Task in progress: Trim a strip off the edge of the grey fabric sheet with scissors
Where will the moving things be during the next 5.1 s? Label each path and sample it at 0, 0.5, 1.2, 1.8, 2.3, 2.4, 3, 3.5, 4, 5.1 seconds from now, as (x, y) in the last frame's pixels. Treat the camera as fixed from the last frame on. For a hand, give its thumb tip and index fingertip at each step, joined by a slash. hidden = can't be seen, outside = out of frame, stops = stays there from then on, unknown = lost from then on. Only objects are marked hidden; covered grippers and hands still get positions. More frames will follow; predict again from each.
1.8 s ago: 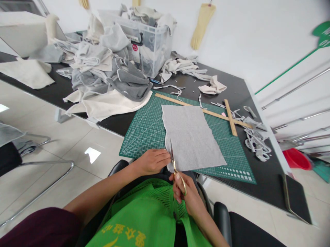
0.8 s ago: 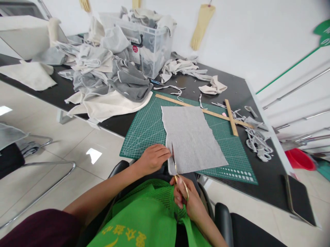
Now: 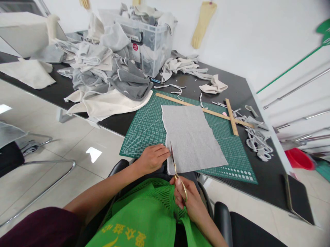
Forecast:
gold-handled scissors: (176, 172) (176, 171) (175, 169) (175, 170) (174, 171) (174, 171) (176, 168) (174, 166) (174, 166) (173, 163)
right hand: (176, 179)/(172, 188) (176, 177)/(171, 185) (173, 174)/(175, 187) (177, 176)/(171, 183) (175, 183)/(172, 181) (176, 182)/(172, 178) (179, 174)/(174, 173) (175, 169)/(174, 170) (175, 168)/(174, 170) (173, 167)/(174, 169)

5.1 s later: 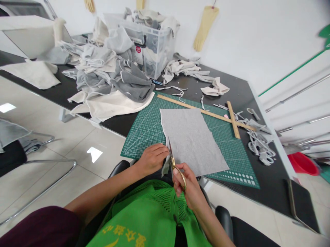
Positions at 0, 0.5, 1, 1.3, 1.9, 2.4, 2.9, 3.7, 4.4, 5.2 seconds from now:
right hand: (174, 169)/(175, 171) (173, 168)/(173, 169) (175, 167)/(175, 171) (174, 169)/(173, 170) (174, 173)/(173, 173) (177, 176)/(177, 176) (176, 168)/(176, 170) (174, 170)/(175, 171) (176, 168)/(176, 170) (174, 164)/(174, 166)

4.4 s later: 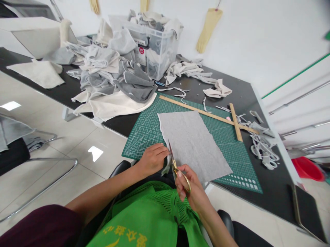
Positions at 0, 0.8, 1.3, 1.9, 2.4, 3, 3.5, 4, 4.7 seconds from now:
left hand: (163, 155)/(171, 155) (165, 155)/(171, 155) (166, 157)/(172, 157) (165, 157)/(172, 157) (165, 157)/(173, 157) (165, 154)/(171, 154) (165, 149)/(170, 146) (167, 153)/(170, 152) (164, 149)/(169, 148)

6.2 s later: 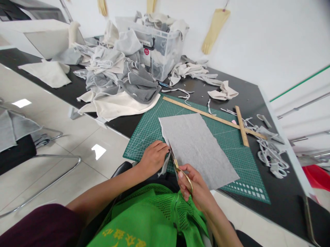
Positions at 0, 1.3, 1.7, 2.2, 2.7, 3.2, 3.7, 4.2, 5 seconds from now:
gold-handled scissors: (177, 167) (175, 164) (175, 165) (176, 166) (184, 179) (221, 164) (232, 201) (205, 208) (187, 182)
grey fabric sheet: (197, 150) (197, 150) (197, 149) (197, 150) (198, 150) (201, 152) (213, 163) (214, 164) (211, 163)
left hand: (167, 151)/(172, 150) (166, 151)/(172, 151) (166, 152)/(171, 152) (167, 150)/(171, 148) (167, 150)/(171, 145) (173, 150)/(176, 148) (180, 163)/(183, 164) (179, 157)/(183, 158) (175, 161)/(182, 161)
right hand: (179, 171)/(179, 172) (175, 168)/(176, 170) (173, 171)/(176, 171) (174, 172)/(177, 171) (189, 193)/(187, 187) (229, 166)/(221, 167) (239, 214)/(230, 201) (220, 234)/(198, 203) (189, 190)/(184, 184)

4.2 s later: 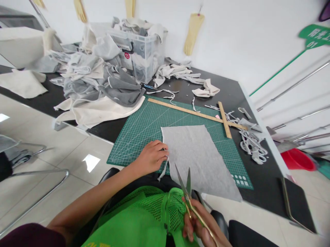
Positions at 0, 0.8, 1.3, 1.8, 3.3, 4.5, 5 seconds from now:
gold-handled scissors: (189, 202) (172, 179) (169, 171) (169, 171) (169, 173) (169, 171) (167, 166)
right hand: (200, 224)/(183, 198) (173, 186)/(170, 182) (169, 176)/(168, 174) (170, 176)/(169, 176) (169, 179)/(169, 179) (172, 175)/(171, 177) (168, 170)/(169, 172)

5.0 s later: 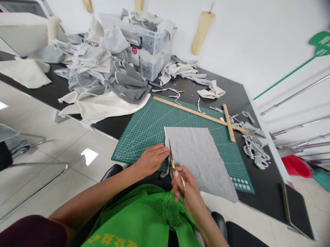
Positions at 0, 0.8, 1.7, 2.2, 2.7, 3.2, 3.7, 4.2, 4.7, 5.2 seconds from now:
gold-handled scissors: (173, 166) (174, 167) (173, 168) (173, 164) (172, 164) (172, 166) (176, 178) (176, 176) (173, 170) (173, 169)
right hand: (174, 171)/(173, 173) (175, 171)/(174, 174) (173, 175)/(173, 174) (173, 168)/(174, 170) (172, 169)/(173, 170) (170, 171)/(171, 171) (175, 186)/(174, 184) (180, 184)/(176, 181) (175, 177)/(174, 177) (175, 176)/(173, 175)

